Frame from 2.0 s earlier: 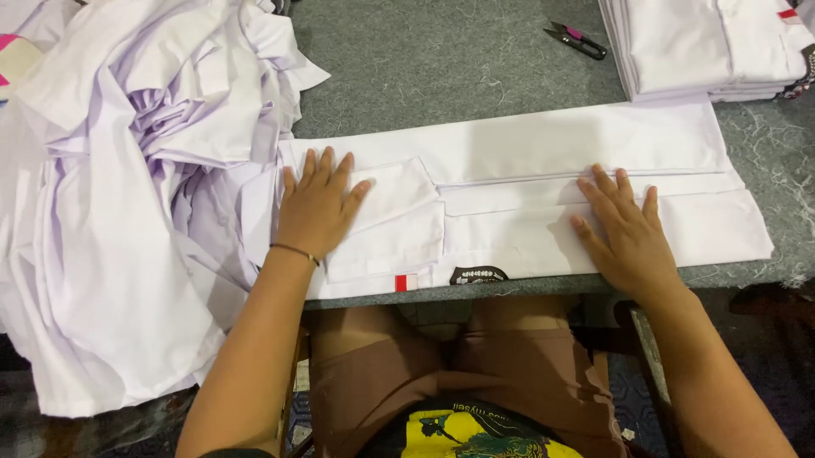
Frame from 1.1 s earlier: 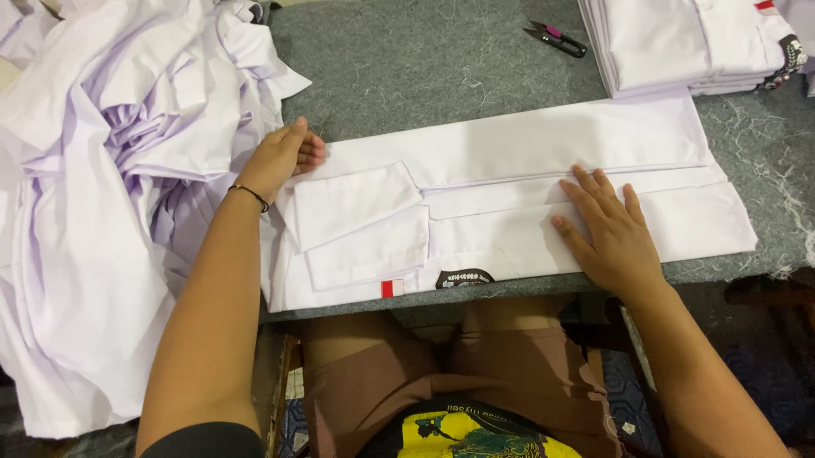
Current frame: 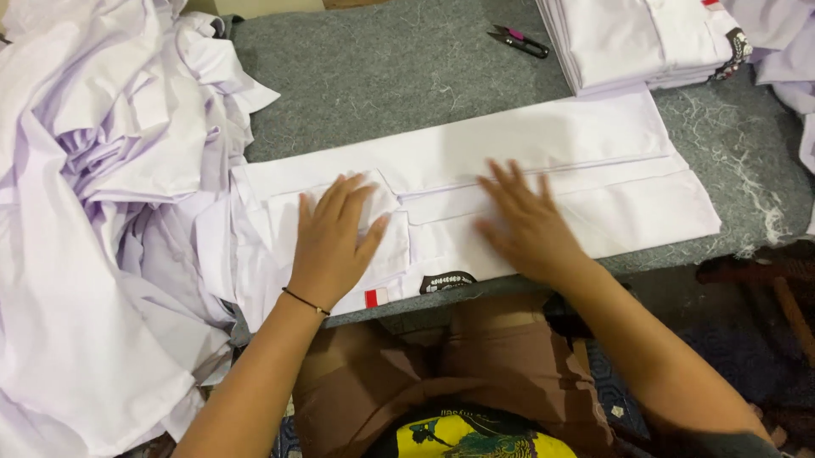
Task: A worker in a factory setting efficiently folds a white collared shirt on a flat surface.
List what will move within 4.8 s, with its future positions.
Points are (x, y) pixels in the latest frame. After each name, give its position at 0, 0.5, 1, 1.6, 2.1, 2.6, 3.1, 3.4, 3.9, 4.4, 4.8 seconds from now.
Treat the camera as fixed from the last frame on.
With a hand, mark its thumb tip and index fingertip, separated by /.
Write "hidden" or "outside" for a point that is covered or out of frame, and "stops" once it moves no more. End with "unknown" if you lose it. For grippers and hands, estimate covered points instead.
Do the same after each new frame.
left hand: (384, 219)/(375, 190) (379, 220)/(356, 186) (377, 220)/(355, 185) (379, 220)/(356, 185) (378, 220)/(358, 182) (378, 222)/(361, 181) (376, 225)/(366, 188) (375, 226)/(367, 187) (376, 225)/(367, 186) (366, 221)/(352, 179) (352, 214)/(338, 175)
right hand: (477, 223)/(479, 180) (391, 198)/(386, 162) (577, 132)/(587, 101) (446, 227)/(449, 178) (574, 171)/(591, 130) (555, 185)/(559, 144) (575, 188)/(581, 144) (627, 170)/(643, 132) (633, 164)/(652, 130) (640, 159)/(657, 122) (504, 185)/(494, 138)

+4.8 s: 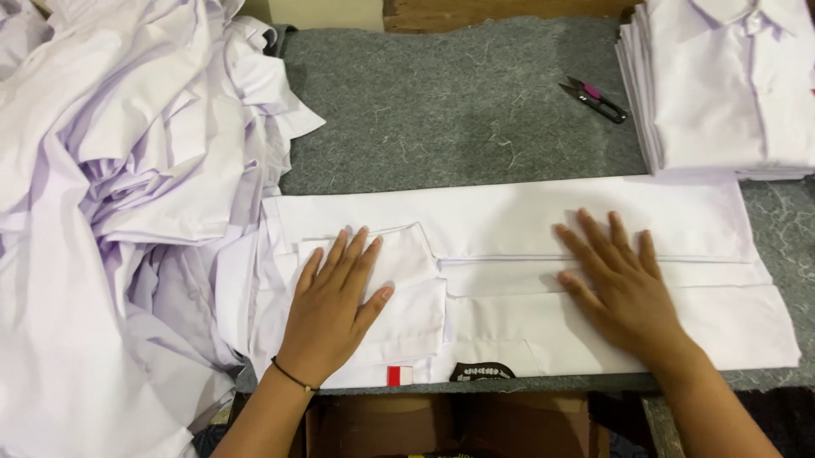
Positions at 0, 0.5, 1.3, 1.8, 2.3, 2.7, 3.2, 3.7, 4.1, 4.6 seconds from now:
white collared shirt: (465, 275) (465, 277) (463, 276) (457, 273) (463, 273) (466, 272) (468, 275) (472, 277) (498, 281) (475, 279)
left hand: (388, 291)/(379, 240) (387, 294)/(373, 241) (387, 295)/(370, 242) (473, 296)/(484, 245) (596, 256)/(599, 227) (610, 239)/(610, 216) (722, 298)/(707, 254) (743, 313)/(708, 237) (725, 350)/(724, 254) (565, 250)/(565, 213)
right hand: (563, 280)/(560, 224) (667, 254)/(677, 209) (689, 260)/(694, 220) (747, 285)/(772, 302) (768, 309)/(780, 306) (814, 317)/outside outside (807, 264)/(750, 250) (704, 309)/(714, 237) (576, 317)/(586, 260)

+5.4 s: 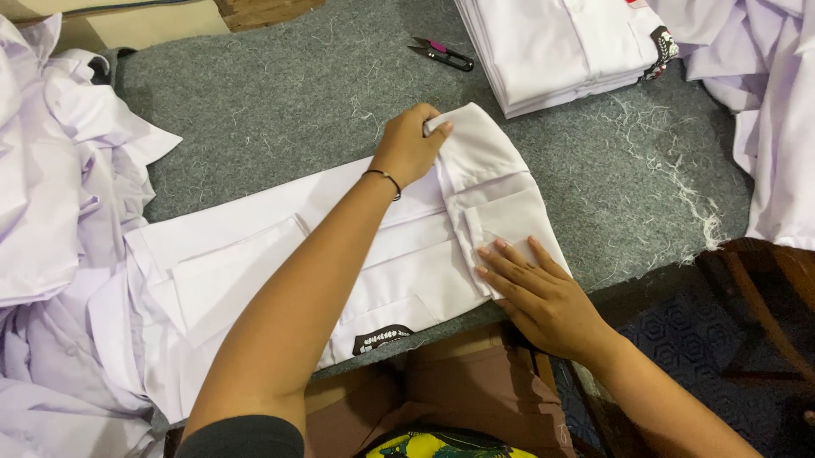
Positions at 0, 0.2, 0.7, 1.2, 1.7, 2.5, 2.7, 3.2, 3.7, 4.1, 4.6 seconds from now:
left hand: (450, 125)/(441, 122) (435, 133)/(430, 131) (431, 150)/(419, 142) (428, 197)/(423, 184) (335, 131)/(361, 106) (465, 382)/(487, 360) (467, 298)/(478, 259) (481, 433)/(521, 393) (488, 446)/(487, 418) (482, 359)/(501, 298) (494, 320)/(520, 257)
right hand: (494, 298)/(474, 270) (493, 303)/(472, 277) (473, 313)/(463, 279) (455, 215)/(451, 173) (460, 215)/(443, 178) (465, 215)/(450, 181) (465, 216)/(448, 182) (466, 214)/(450, 176) (465, 214)/(451, 182) (463, 215)/(450, 184) (485, 196)/(469, 163)

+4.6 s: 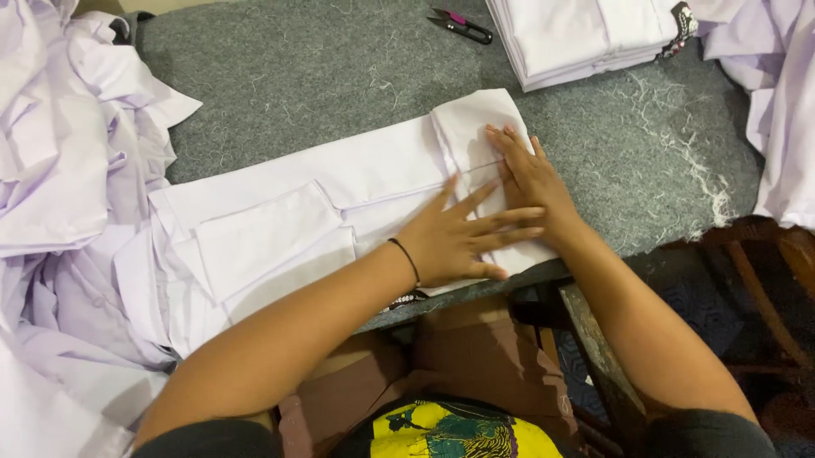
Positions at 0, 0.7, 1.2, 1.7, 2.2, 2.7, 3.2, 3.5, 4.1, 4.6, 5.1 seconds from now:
left hand: (512, 281)/(538, 222) (475, 209)/(491, 163) (479, 172)/(489, 140) (462, 131)/(479, 86) (417, 137)/(417, 102) (359, 82)/(343, 38) (336, 86)/(316, 43) (407, 201)/(417, 157) (369, 222)/(388, 192) (409, 239)/(424, 204) (471, 253)/(459, 231)
right hand: (503, 166)/(488, 133) (504, 170)/(498, 142) (498, 179)/(477, 150) (497, 181)/(467, 156) (493, 185)/(469, 168) (491, 185)/(467, 168) (491, 182)/(468, 160) (490, 184)/(470, 166) (488, 184)/(468, 168) (476, 194)/(466, 168) (471, 196)/(468, 171)

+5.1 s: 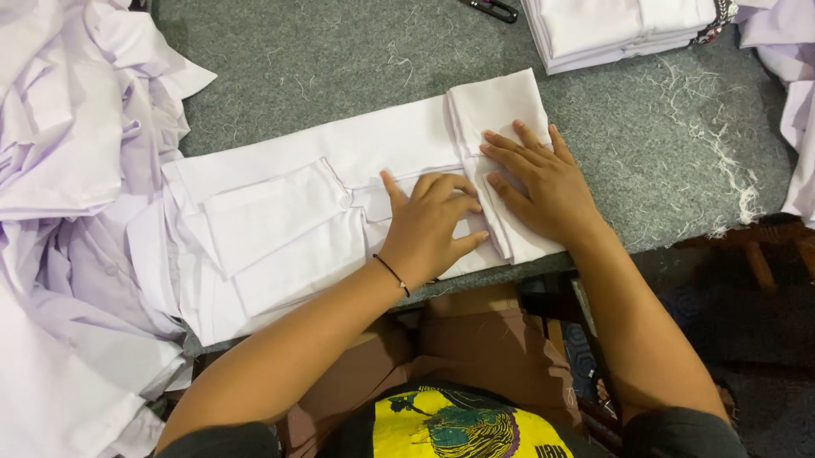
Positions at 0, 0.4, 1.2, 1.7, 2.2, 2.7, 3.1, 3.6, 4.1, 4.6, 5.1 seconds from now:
left hand: (485, 238)/(473, 215) (485, 241)/(477, 243) (496, 242)/(491, 227) (494, 259)/(486, 258) (507, 280)/(497, 237) (498, 257)/(498, 217) (502, 348)/(513, 325) (460, 168)/(476, 148) (457, 147)/(463, 144) (451, 139)/(444, 110) (457, 104)/(457, 93)
right hand: (488, 179)/(486, 154) (488, 178)/(486, 153) (490, 178)/(488, 152) (492, 178)/(487, 153) (491, 179)/(488, 152) (493, 178)/(488, 153) (491, 177)/(486, 152) (517, 163)/(512, 128) (504, 155)/(497, 147) (505, 151)/(504, 152) (496, 158)/(486, 153)

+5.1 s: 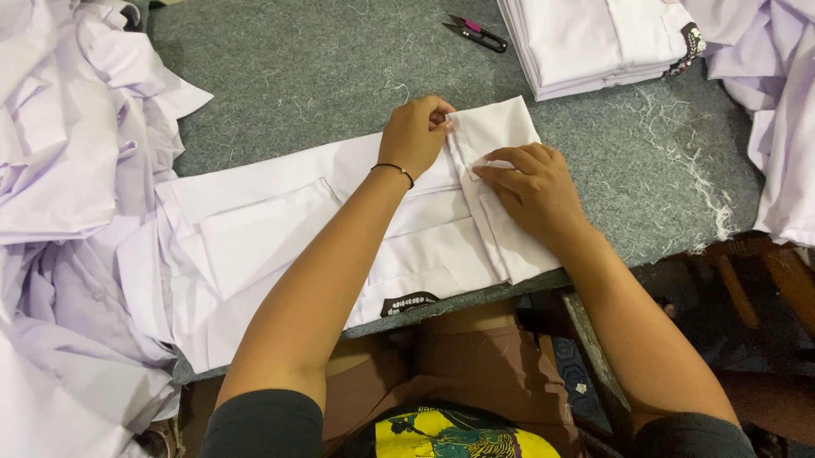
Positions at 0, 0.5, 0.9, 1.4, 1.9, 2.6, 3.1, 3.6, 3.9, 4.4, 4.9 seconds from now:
left hand: (452, 127)/(452, 116) (447, 123)/(449, 121) (474, 243)/(475, 231) (484, 283)/(489, 270) (496, 285)/(502, 267) (504, 271)/(500, 274) (499, 290)/(496, 267) (505, 229)/(491, 174) (504, 229)/(489, 178) (532, 213)/(529, 155) (544, 210)/(525, 157)
right hand: (492, 179)/(482, 174) (492, 207)/(482, 197) (495, 212)/(497, 194) (496, 192)/(502, 184) (481, 186)/(487, 176) (481, 185)/(476, 161) (472, 205)/(469, 165) (543, 172)/(525, 159) (542, 180)/(535, 149) (541, 138)/(555, 155) (558, 125)/(566, 132)

